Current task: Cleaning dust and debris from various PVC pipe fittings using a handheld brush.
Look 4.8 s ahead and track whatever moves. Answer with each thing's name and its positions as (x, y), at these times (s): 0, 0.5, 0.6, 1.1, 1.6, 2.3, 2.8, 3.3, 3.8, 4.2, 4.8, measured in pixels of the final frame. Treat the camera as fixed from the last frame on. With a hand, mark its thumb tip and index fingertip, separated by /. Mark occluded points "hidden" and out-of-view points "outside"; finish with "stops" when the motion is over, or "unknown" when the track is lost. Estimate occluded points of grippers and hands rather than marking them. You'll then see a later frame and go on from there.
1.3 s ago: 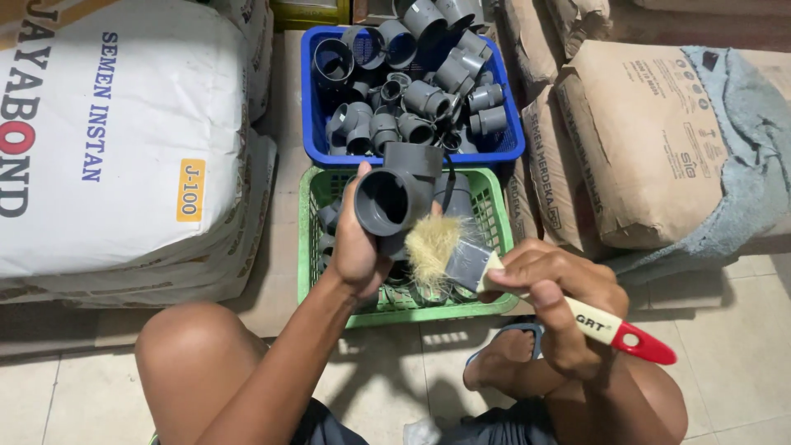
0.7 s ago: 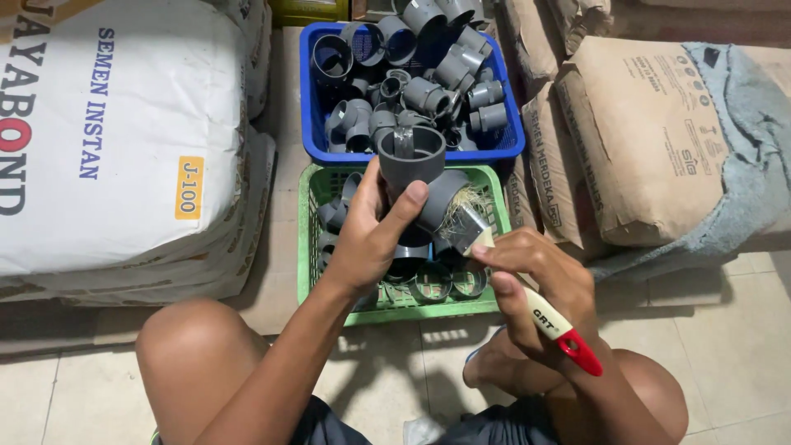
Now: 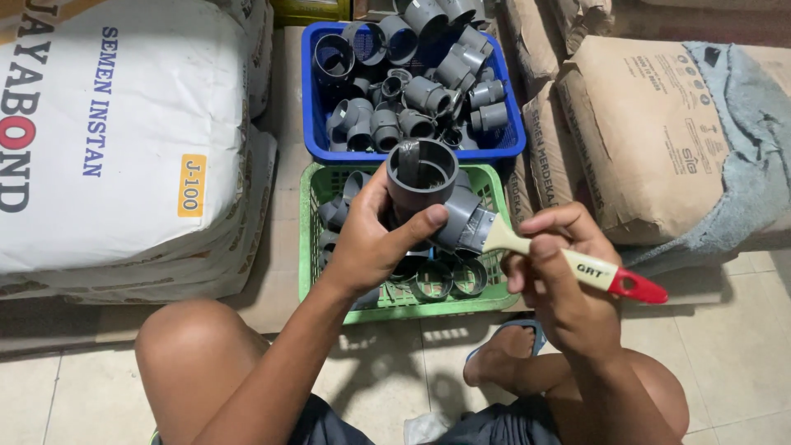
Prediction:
gray PVC tee fitting: (426, 195) (416, 185) (413, 182) (407, 183) (405, 184) (382, 194) (391, 189) (411, 184) (443, 189) (411, 174) (438, 185)
cream paintbrush with red tip: (538, 250) (560, 231) (554, 241) (504, 248) (615, 223) (552, 250) (571, 252) (494, 266) (572, 233) (601, 224) (648, 230)
left hand: (441, 215)/(436, 169) (433, 195)/(427, 158) (420, 186)/(420, 160) (407, 185)/(413, 167) (404, 185)/(415, 164) (338, 155)/(409, 158) (358, 169)/(404, 156) (402, 190)/(418, 156) (438, 208)/(437, 160) (392, 183)/(415, 148) (456, 223)/(438, 142)
right hand: (537, 243)/(527, 227) (590, 248)/(556, 229) (600, 257)/(546, 255) (507, 263)/(480, 243) (685, 239)/(637, 224) (616, 242)/(552, 251) (581, 239)/(536, 231) (543, 256)/(511, 246) (605, 225)/(569, 222) (664, 233)/(613, 223) (687, 259)/(656, 216)

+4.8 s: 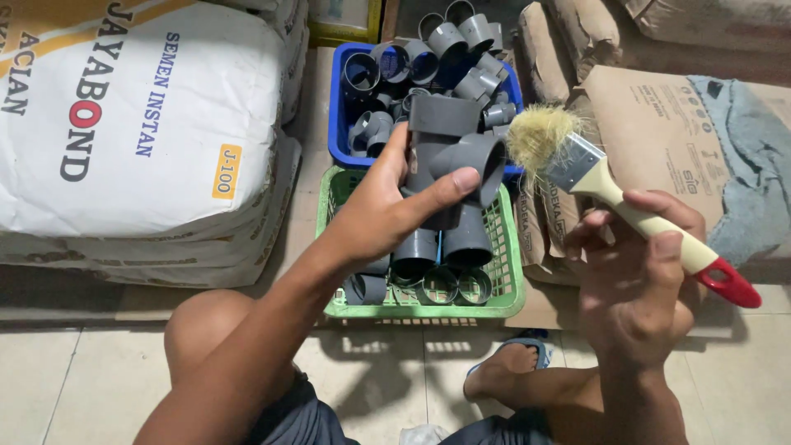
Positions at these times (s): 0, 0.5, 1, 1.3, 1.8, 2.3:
gray PVC tee fitting: (450, 158) (459, 167) (418, 178) (412, 164) (440, 198) (436, 186)
cream paintbrush with red tip: (630, 208) (616, 194) (578, 214) (561, 234) (505, 252) (595, 222)
left hand: (463, 182)/(452, 127) (478, 210)/(460, 143) (442, 208)/(426, 156) (411, 154)/(428, 153) (437, 180)/(452, 189) (433, 170)/(447, 159)
right hand: (662, 230)/(637, 197) (659, 228)/(620, 205) (599, 244)/(587, 206) (593, 264)/(572, 235) (501, 272)/(486, 247) (622, 225)/(601, 217)

